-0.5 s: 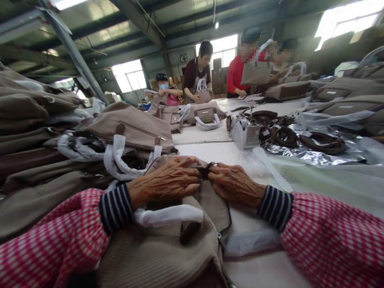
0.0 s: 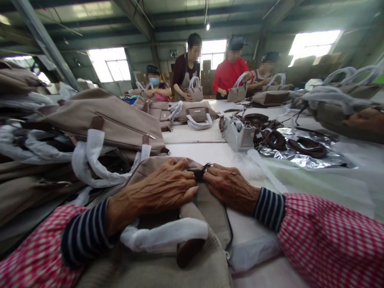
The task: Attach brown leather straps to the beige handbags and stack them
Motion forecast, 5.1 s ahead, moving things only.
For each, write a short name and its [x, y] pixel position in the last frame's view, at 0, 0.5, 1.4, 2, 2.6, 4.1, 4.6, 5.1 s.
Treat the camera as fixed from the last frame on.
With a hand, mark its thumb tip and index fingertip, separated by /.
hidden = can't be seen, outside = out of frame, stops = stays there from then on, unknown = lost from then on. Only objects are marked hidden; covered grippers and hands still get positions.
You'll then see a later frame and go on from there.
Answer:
beige handbag with white-wrapped handles: [165, 232] [162, 236] [164, 238] [164, 237] [161, 232] [163, 233] [167, 230] [167, 247]
left hand: [191, 191]/[188, 196] [196, 188]/[189, 196] [182, 189]/[186, 193] [182, 189]/[183, 194] [181, 188]/[178, 193] [181, 190]/[181, 195] [184, 192]/[186, 194] [189, 192]/[185, 195]
right hand: [208, 182]/[208, 185] [206, 182]/[205, 183] [189, 182]/[189, 181] [185, 177]/[187, 177] [188, 176]/[189, 176] [191, 170]/[189, 172] [201, 200]/[202, 206] [200, 199]/[194, 200]

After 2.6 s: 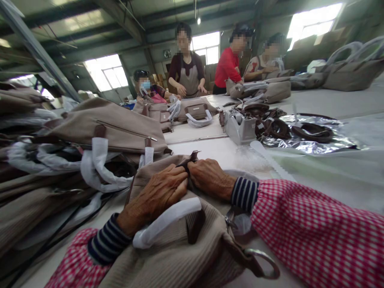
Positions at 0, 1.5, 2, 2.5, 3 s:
beige handbag with white-wrapped handles: [171, 230] [173, 230] [175, 228] [177, 244] [182, 240]
left hand: [186, 186]/[184, 192] [185, 188]/[186, 193] [188, 190]/[191, 191] [194, 189]/[191, 193] [185, 199]/[198, 195]
right hand: [192, 174]/[193, 174] [194, 168]/[192, 170] [207, 196]/[207, 201] [205, 195]/[199, 197] [203, 194]/[201, 196]

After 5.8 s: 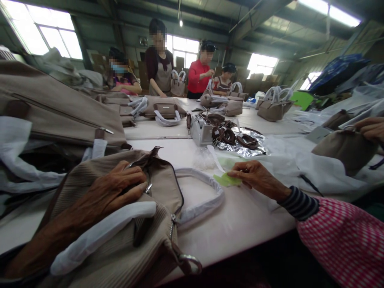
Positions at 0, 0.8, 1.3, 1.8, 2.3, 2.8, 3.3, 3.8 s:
beige handbag with white-wrapped handles: hidden [120, 229] [124, 230] [123, 237] [127, 225] [125, 229] [125, 222] [132, 216]
small green tag: [228, 179] [201, 171] hidden hidden hidden hidden hidden hidden
right hand: [227, 173]/[236, 181] [199, 165]/[200, 172] [154, 175]/[155, 179] [163, 178]/[156, 181] [159, 190]/[153, 188] [169, 187]/[154, 182] [162, 196]/[163, 200] [154, 175]/[149, 171]

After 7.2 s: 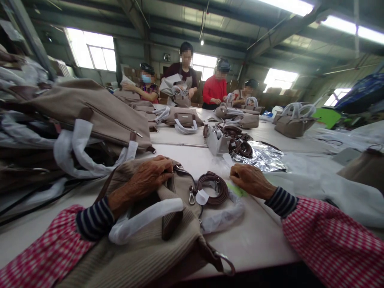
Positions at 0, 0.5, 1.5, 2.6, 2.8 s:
right hand: [233, 177]/[234, 180] [239, 186]/[246, 190] [239, 193]/[246, 200] [215, 177]/[218, 180] [224, 178]/[227, 182]

